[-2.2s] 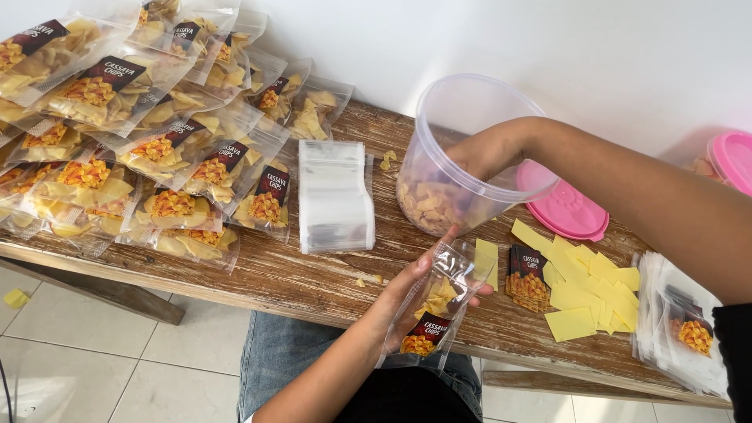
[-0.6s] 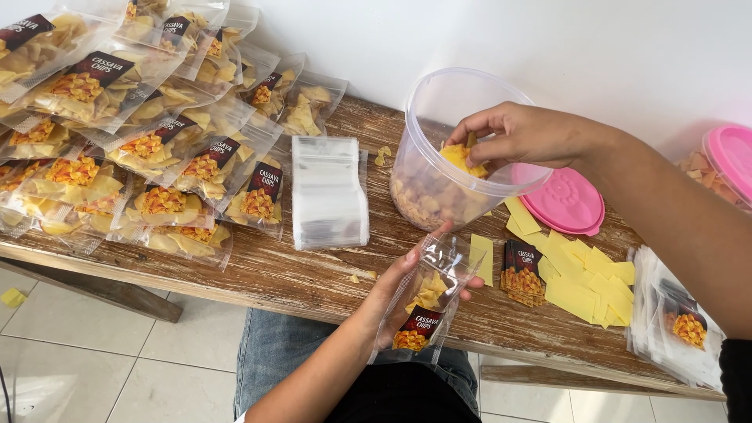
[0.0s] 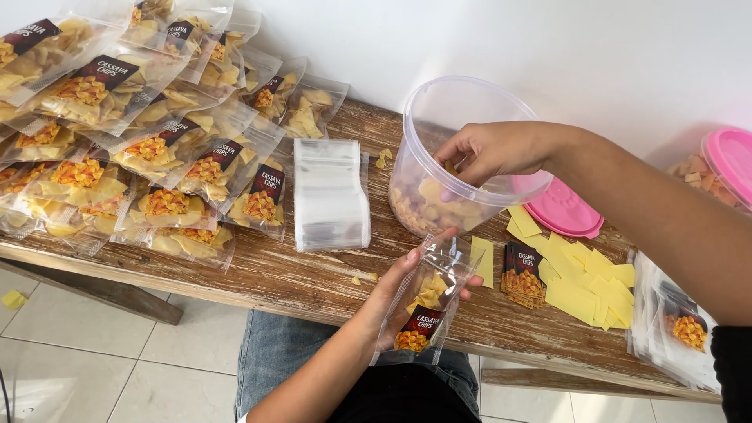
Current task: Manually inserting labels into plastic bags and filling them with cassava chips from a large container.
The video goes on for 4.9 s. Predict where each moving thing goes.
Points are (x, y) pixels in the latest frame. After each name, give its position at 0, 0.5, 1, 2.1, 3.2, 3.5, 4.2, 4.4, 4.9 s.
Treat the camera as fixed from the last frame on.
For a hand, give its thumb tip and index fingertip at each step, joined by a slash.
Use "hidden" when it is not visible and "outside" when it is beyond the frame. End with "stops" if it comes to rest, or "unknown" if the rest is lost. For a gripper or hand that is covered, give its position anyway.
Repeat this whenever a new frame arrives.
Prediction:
large yellow cassava chips: (444, 188) (456, 146) (478, 123) (465, 263) (442, 285) (434, 293) (430, 300) (427, 303) (421, 306)
left hand: (418, 251)/(459, 230) (416, 250)/(460, 230) (412, 251)/(456, 229) (420, 272)/(458, 242) (414, 272)/(462, 246) (414, 269)/(458, 249) (411, 264)/(454, 257) (409, 263)/(452, 258) (405, 259)/(448, 250)
right hand: (446, 201)/(424, 197) (460, 154)/(462, 133) (483, 131)/(475, 87) (477, 282)/(453, 240) (482, 280)/(450, 264) (464, 298)/(440, 278) (454, 301)/(426, 283) (451, 300)/(424, 285) (447, 300)/(427, 294)

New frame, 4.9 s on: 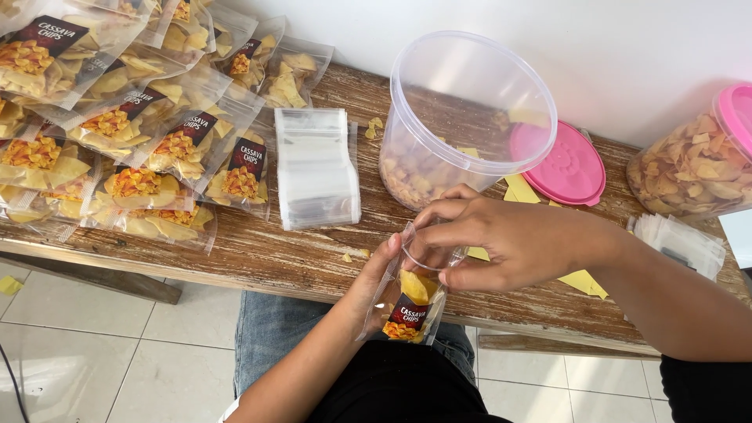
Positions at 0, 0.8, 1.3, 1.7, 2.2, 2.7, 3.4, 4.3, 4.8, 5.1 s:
clear zip bag with cassava chips label: (410, 290) (408, 279) (412, 282) (419, 286) (422, 284) (421, 280) (411, 263) (413, 283) stops
large yellow cassava chips: (416, 288) (409, 277) (411, 281) (422, 286) (424, 279) (420, 276) (409, 274) (413, 271) (413, 267) (414, 273)
small pinch of cassava chips: hidden hidden hidden hidden hidden hidden hidden hidden (463, 132) (481, 118)
left hand: (399, 238)/(444, 226) (382, 231)/(443, 223) (386, 233)/(446, 205) (402, 231)/(448, 199) (403, 226)/(446, 195) (406, 222)/(445, 203) (381, 222)/(436, 216) (387, 222)/(441, 213) (394, 217)/(449, 213) (393, 222)/(447, 217)
right hand: (442, 281)/(422, 274) (456, 253)/(426, 232) (452, 140)/(430, 125) (419, 191)/(398, 165) (431, 198)/(411, 180) (431, 198)/(418, 185) (436, 195)/(418, 192) (455, 188)/(445, 187) (475, 132)/(450, 129) (487, 131)/(464, 113)

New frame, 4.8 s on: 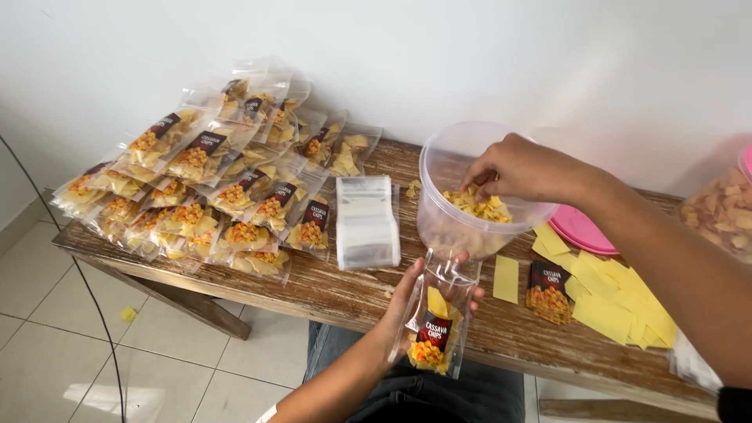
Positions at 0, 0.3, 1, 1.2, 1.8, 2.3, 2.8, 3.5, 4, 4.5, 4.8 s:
large yellow cassava chips: (437, 303) (438, 308) (448, 315) (448, 316) (446, 320) (442, 317) (445, 318) (444, 313) stops
small pinch of cassava chips: (472, 195) (483, 185) (504, 191) (480, 242) (463, 291) (452, 297) (454, 298) (452, 297) hidden hidden hidden
left hand: (420, 261)/(468, 258) (420, 266)/(467, 263) (432, 280)/(477, 273) (431, 283)/(476, 274) (433, 286)/(472, 280) (427, 283)/(472, 271) (431, 277)/(482, 261) (430, 267)/(476, 253) (427, 269)/(470, 249) stops
right hand: (481, 195)/(463, 192) (488, 194)/(470, 181) (506, 203)/(497, 180) (491, 247)/(478, 234) (479, 289)/(461, 279) (466, 265)/(461, 276) (467, 219)/(455, 211) (477, 251)/(468, 251) (471, 245)/(460, 244) (470, 238)/(456, 244) (474, 245)/(470, 250)

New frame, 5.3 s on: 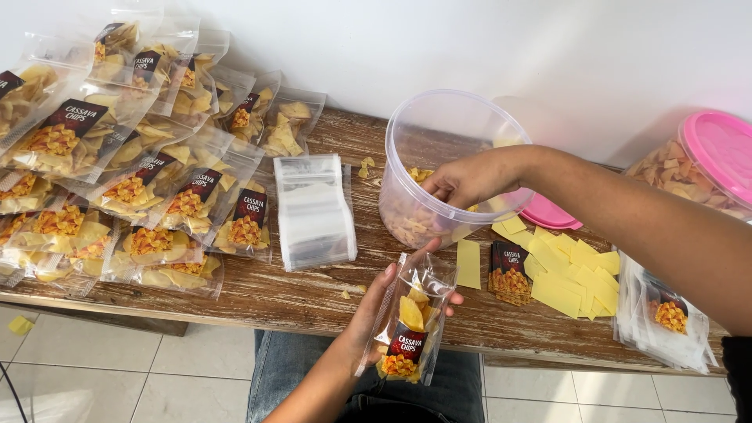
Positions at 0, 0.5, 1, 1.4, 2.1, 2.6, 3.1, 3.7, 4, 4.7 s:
large yellow cassava chips: (410, 314) (410, 315) (410, 316) (414, 327) (416, 330) (418, 331) (418, 333) (417, 333) (418, 335) (411, 340)
handful of cassava chip pieces: hidden (443, 195) (445, 185) (464, 160) (455, 263) (451, 277) (441, 289) (436, 289) (439, 302) (424, 320)
left hand: (394, 266)/(442, 242) (392, 266)/(441, 248) (391, 270)/(442, 251) (399, 290)/(441, 253) (400, 298)/(438, 261) (402, 297)/(436, 263) (405, 297)/(440, 266) (403, 298)/(446, 265) (400, 303)/(444, 271) (397, 306)/(440, 271)
right hand: (436, 233)/(423, 232) (436, 234)/(432, 233) (445, 200)/(430, 190) (466, 174)/(454, 152) (462, 276)/(438, 257) (454, 293)/(431, 277) (449, 302)/(430, 288) (441, 300)/(434, 287) (445, 291)/(432, 290) (475, 342)/(444, 322)

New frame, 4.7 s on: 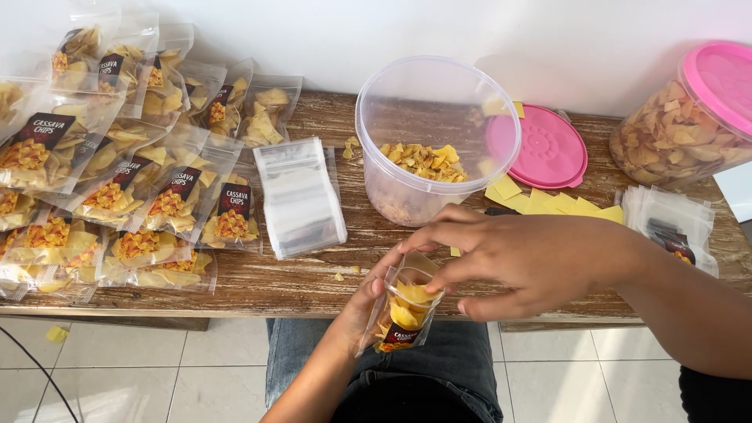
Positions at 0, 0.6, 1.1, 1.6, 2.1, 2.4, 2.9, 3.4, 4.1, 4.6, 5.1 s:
clear zip bag with cassava chips label: (403, 309) (406, 306) (404, 304) (402, 302) (406, 293) (406, 294) (403, 296) (408, 296) (409, 299) stops
left hand: (382, 284)/(428, 245) (390, 275)/(421, 245) (393, 269)/(426, 244) (386, 247)/(422, 243) (425, 268)/(424, 264) (423, 266)/(421, 272) (415, 267)/(415, 274) (407, 256)/(403, 259) (409, 264)/(406, 271) (426, 274)/(425, 270) (425, 275)/(424, 273)
right hand: (458, 312)/(431, 296) (441, 309)/(439, 307) (437, 310)/(436, 307) (423, 295)/(426, 268) (432, 277)/(438, 248) (435, 269)/(436, 244) (438, 269)/(449, 229) (444, 269)/(461, 236) (438, 277)/(450, 215) (437, 277)/(449, 220) (433, 283)/(437, 227)

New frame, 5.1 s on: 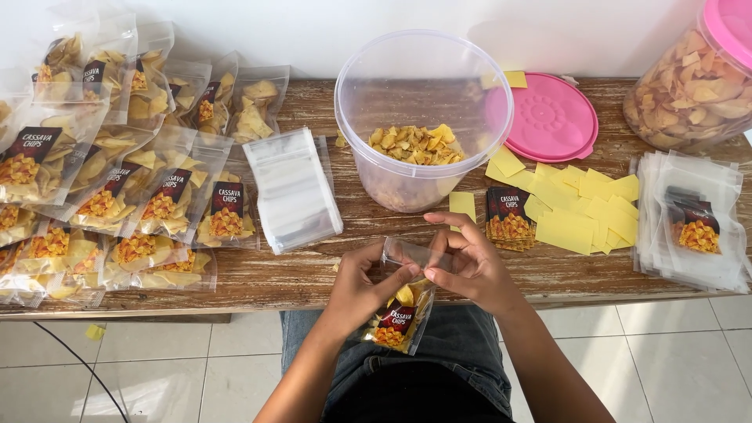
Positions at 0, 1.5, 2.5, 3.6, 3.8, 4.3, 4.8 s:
clear zip bag with cassava chips label: (402, 298) (404, 292) (409, 288) (428, 299) (421, 296) (412, 291) (405, 284)
left hand: (417, 268)/(416, 267) (406, 261)/(408, 266) (406, 256)/(405, 260) (424, 266)/(422, 271) (412, 265)/(411, 270) (397, 258)/(403, 262) (396, 252)/(402, 254)
right hand: (427, 275)/(429, 217) (434, 265)/(443, 209) (435, 254)/(429, 259) (427, 270)/(426, 275) (429, 262)/(429, 271) (433, 255)/(430, 264) (438, 243)/(431, 257)

